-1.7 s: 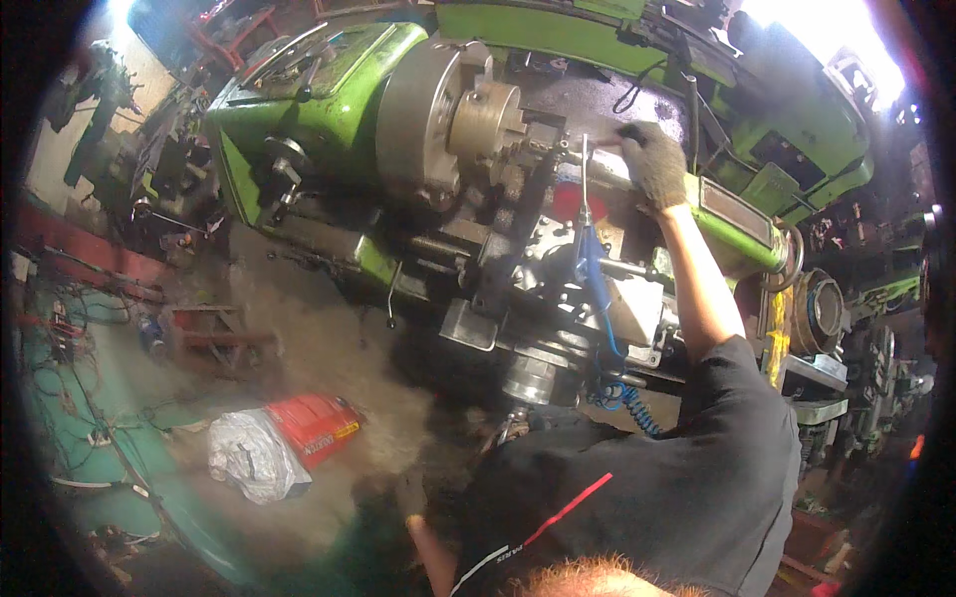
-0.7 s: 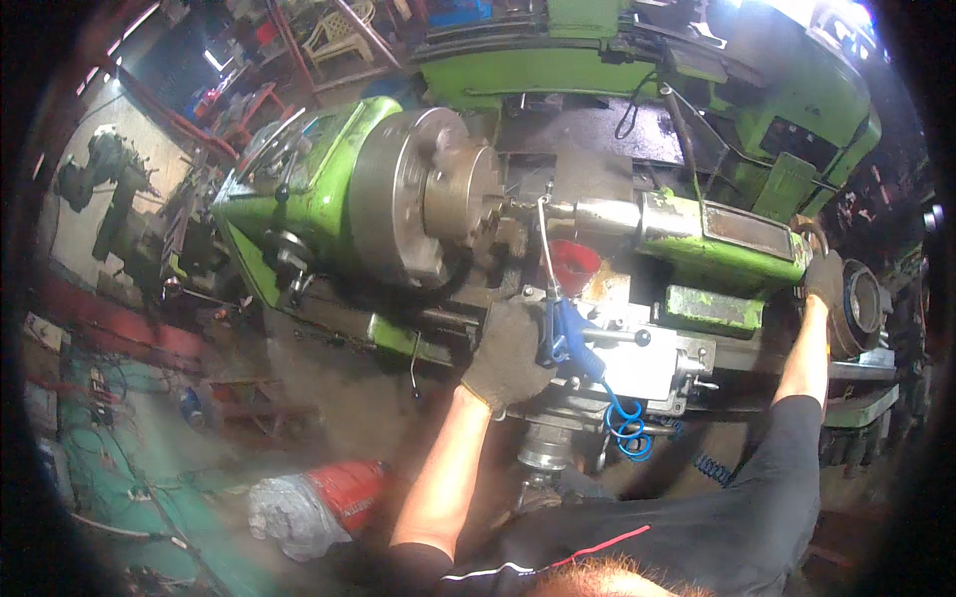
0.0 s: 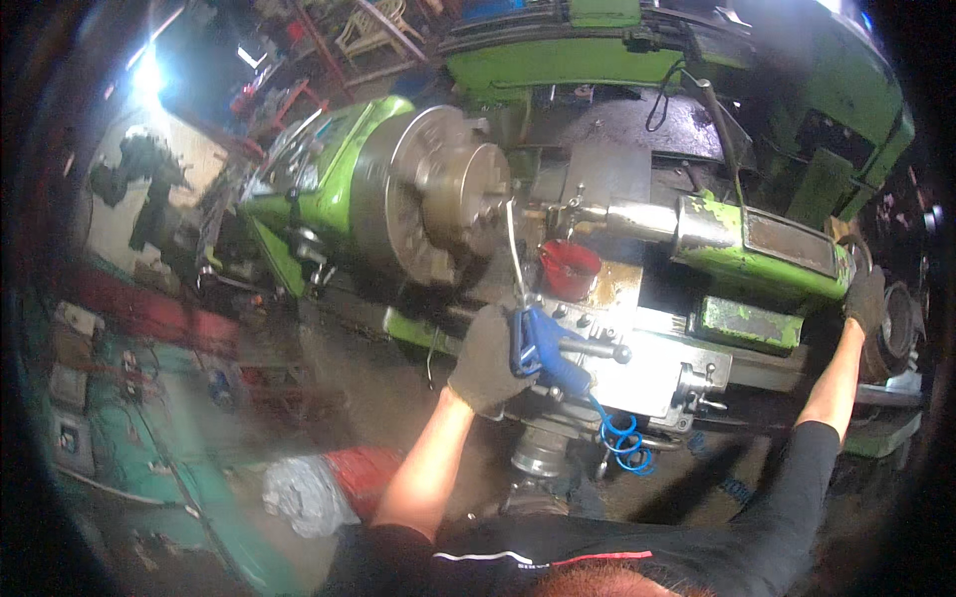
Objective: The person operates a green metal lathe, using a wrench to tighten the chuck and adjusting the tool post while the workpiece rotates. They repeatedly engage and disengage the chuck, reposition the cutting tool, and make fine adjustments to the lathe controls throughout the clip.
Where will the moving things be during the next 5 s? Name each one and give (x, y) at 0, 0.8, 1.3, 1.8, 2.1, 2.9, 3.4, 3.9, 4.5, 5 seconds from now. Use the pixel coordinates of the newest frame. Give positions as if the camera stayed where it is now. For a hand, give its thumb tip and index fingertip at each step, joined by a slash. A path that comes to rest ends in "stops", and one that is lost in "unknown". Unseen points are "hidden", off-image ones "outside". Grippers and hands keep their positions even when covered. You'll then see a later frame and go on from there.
chuck key with long pipe handle: hidden hidden hidden hidden hidden hidden hidden (387, 343) (323, 289) (402, 357)
left hand: (545, 366)/(537, 321) (453, 383)/(443, 386) (449, 363)/(458, 373) (362, 276)/(352, 261) (317, 177)/(317, 168) (289, 257)/(285, 250) (379, 326)/(385, 324) (370, 327)/(376, 323) (303, 370)/(300, 353) (364, 324)/(374, 288)
right hand: (867, 259)/(872, 268) (687, 304)/(712, 289) (676, 305)/(698, 308) (658, 306)/(681, 308) (649, 290)/(669, 296) (682, 286)/(706, 291) (696, 289)/(717, 296) (674, 301)/(700, 305) (499, 278)/(489, 246) (441, 387)/(444, 377)

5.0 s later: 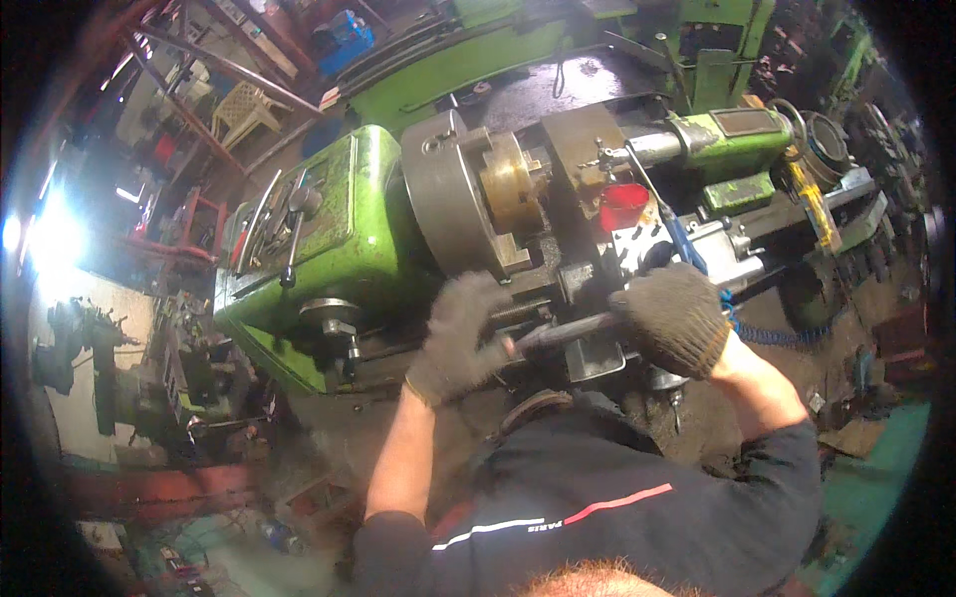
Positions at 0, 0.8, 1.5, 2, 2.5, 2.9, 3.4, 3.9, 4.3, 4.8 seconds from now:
chuck key with long pipe handle: (583, 327) (548, 120) (527, 96) (540, 90) (564, 106) (556, 95) (509, 61) (503, 92) (567, 176) (572, 107)
left hand: (502, 335)/(499, 290) (456, 138)/(411, 125) (488, 118)/(436, 83) (500, 95)/(479, 81) (496, 102)/(479, 104) (500, 100)/(469, 103) (465, 87)/(430, 107) (492, 133)/(495, 86) (459, 102)/(436, 80) (477, 100)/(460, 102)
right hand: (638, 321)/(636, 312) (562, 136)/(565, 126) (520, 102)/(531, 97) (625, 108)/(642, 96) (640, 120)/(654, 117) (637, 101)/(653, 93) (571, 31)/(575, 20) (576, 213)/(570, 210) (545, 174)/(542, 183) (567, 183)/(574, 177)

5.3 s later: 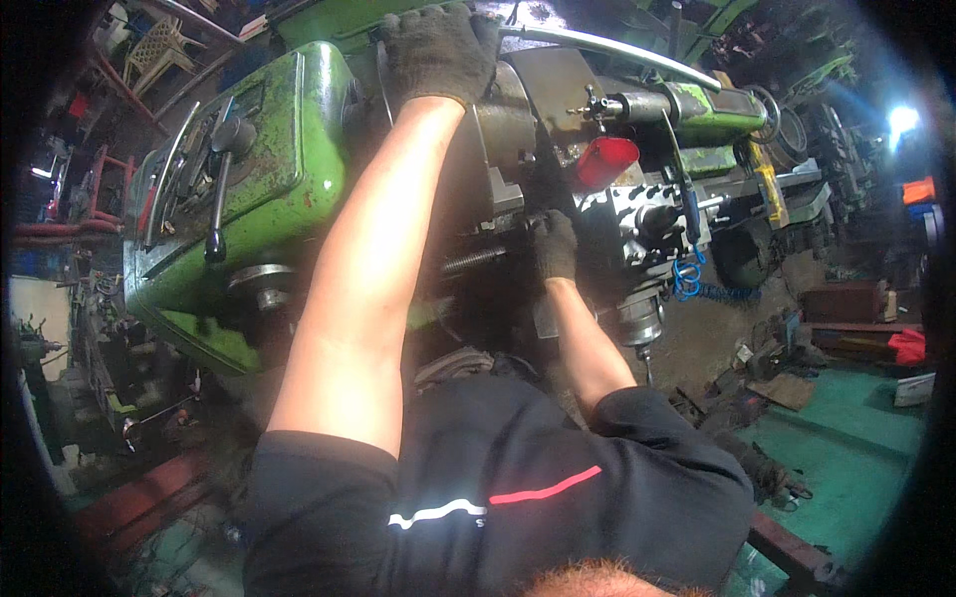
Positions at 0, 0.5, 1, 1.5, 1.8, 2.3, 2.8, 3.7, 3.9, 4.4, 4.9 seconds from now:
chuck key with long pipe handle: (597, 43) (586, 44) (604, 48) hidden hidden hidden hidden (506, 34) (577, 59) (585, 64) (597, 64)
small steel sleeve: (536, 221) (536, 224) (536, 226) (500, 226) (513, 262) (494, 304) (495, 314) (543, 228) hidden hidden hidden
left hand: (495, 22)/(458, 21) (487, 22)/(452, 22) (486, 14)/(455, 24) (453, 20)/(417, 25) (439, 15)/(404, 23) (447, 7)/(411, 18) (442, 6)/(400, 17) (453, 16)/(411, 25) (448, 17)/(418, 24) (464, 23)/(436, 31) (485, 29)/(460, 24)
right hand: (544, 218)/(552, 207) (550, 221)/(556, 203) (537, 228)/(545, 212) (517, 241)/(521, 221) (500, 277)/(505, 263) (491, 333)/(482, 301) (498, 336)/(476, 314) (540, 227)/(548, 205) (515, 222)/(519, 206) (633, 249)/(641, 208) (769, 232)/(769, 235)

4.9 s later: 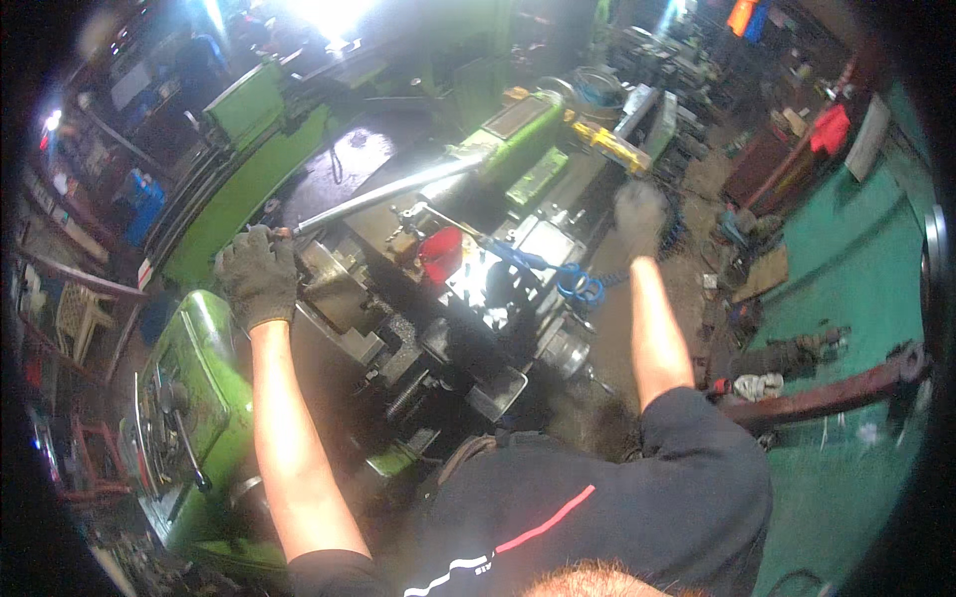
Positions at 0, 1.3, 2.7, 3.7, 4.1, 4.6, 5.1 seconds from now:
chuck key with long pipe handle: (373, 196) (348, 147) (352, 221) (371, 196) (321, 202) (300, 203) (288, 219)
small steel sleeve: hidden hidden (488, 426) (446, 337) (420, 337) (409, 336) (421, 340)
left hand: (281, 231)/(266, 236) (287, 229)/(267, 208) (319, 263)/(309, 249) (326, 251)/(314, 243) (296, 245)/(283, 238) (286, 239)/(272, 234) (284, 242)/(270, 241)
right hand: (621, 193)/(626, 194) (729, 461)/(732, 459) (496, 418)/(487, 397) (449, 336)/(450, 322) (416, 349)/(413, 326) (422, 336)/(410, 327) (432, 339)/(420, 338)

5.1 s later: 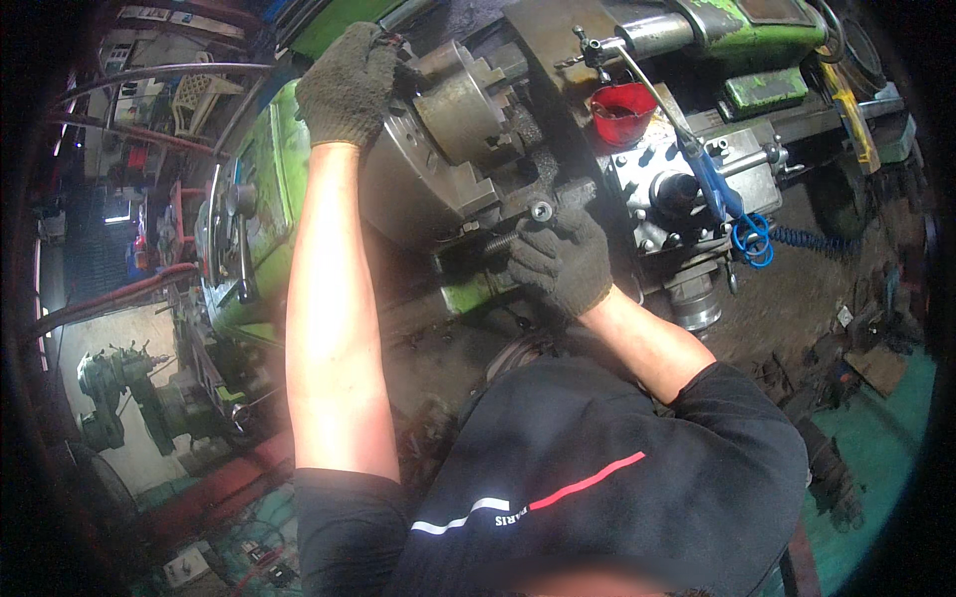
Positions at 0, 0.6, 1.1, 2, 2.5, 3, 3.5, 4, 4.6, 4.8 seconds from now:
chuck key with long pipe handle: (403, 13) (405, 11) outside outside outside outside outside outside outside outside
small steel sleeve: (542, 212) (534, 222) (561, 282) (560, 362) (563, 361) (617, 451) (710, 422) hidden hidden hidden
left hand: (391, 42)/(375, 39) (391, 39)/(375, 28) (409, 24)/(396, 19) (421, 20)/(406, 12) (441, 28)/(422, 4) (427, 11)/(418, 2) outside (382, 19)/(368, 4) (396, 58)/(380, 46) (403, 69)/(384, 55)
right hand: (557, 215)/(541, 211) (531, 232)/(524, 210) (532, 300)/(558, 277) (522, 366)/(548, 357) (530, 365)/(572, 348) (597, 447)/(631, 437) (704, 419)/(711, 413) (639, 472)/(639, 473) (731, 376)/(730, 378) (790, 286)/(782, 283)

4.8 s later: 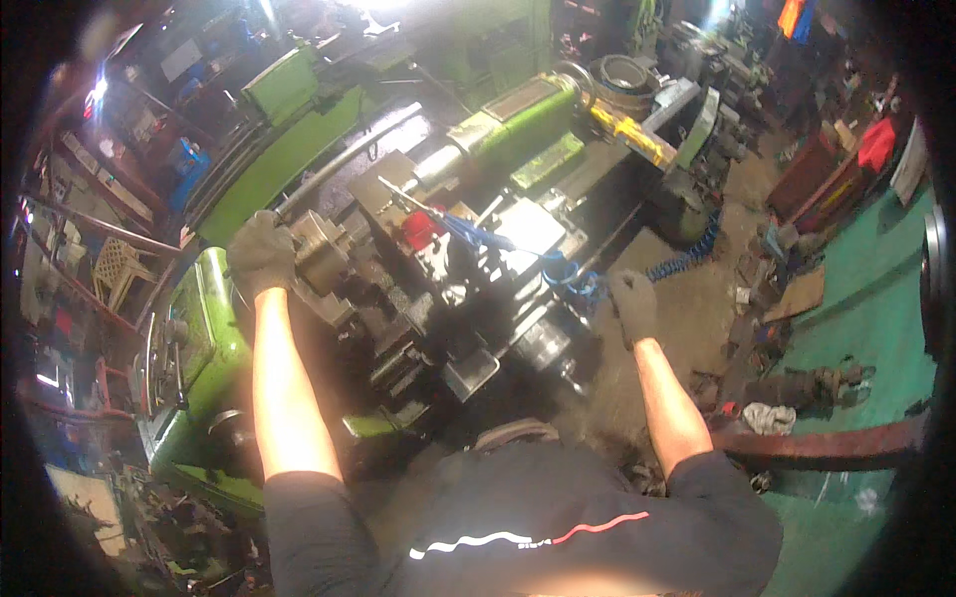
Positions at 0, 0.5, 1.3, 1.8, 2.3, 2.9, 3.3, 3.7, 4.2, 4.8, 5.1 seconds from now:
chuck key with long pipe handle: (341, 160) (343, 184) (353, 162) (337, 131) (310, 136) (300, 164) (295, 160) (291, 158) (341, 172) (353, 166) (353, 162)
small steel sleeve: hidden hidden hidden hidden hidden hidden hidden hidden (591, 423) (415, 305) (388, 308)
left hand: (283, 229)/(272, 220) (280, 253)/(271, 246) (287, 232)/(273, 219) (280, 199)/(265, 190) (271, 199)/(255, 190) (266, 220)/(251, 207) (258, 222)/(240, 203) (252, 220)/(238, 201) (309, 202)/(289, 202) (294, 204)/(291, 200) (296, 204)/(291, 198)
right hand: (613, 282)/(610, 287) (508, 104)/(516, 105) (609, 225)/(607, 228) (640, 509)/(643, 508) (704, 502)/(702, 502) (700, 480)/(705, 482) (719, 484)/(727, 483) (710, 482)/(712, 485) (591, 429)/(594, 414) (412, 302)/(423, 288) (382, 321)/(387, 296)

